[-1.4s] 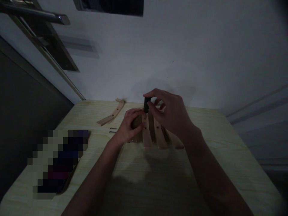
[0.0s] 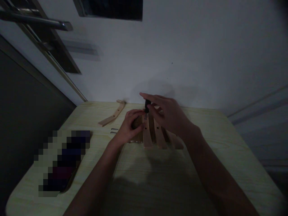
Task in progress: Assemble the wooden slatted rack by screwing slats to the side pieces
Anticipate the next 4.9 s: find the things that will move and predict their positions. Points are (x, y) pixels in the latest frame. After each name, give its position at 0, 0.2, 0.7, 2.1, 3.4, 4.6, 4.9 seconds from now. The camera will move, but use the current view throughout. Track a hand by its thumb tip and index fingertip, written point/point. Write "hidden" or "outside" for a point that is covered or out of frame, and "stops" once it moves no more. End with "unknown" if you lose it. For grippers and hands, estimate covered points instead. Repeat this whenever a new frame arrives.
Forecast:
right hand: (149, 106)/(139, 96) (148, 106)/(138, 97) (149, 105)/(146, 98) (150, 105)/(139, 99) (152, 105)/(143, 99) (153, 107)/(140, 98) (151, 110)/(142, 101)

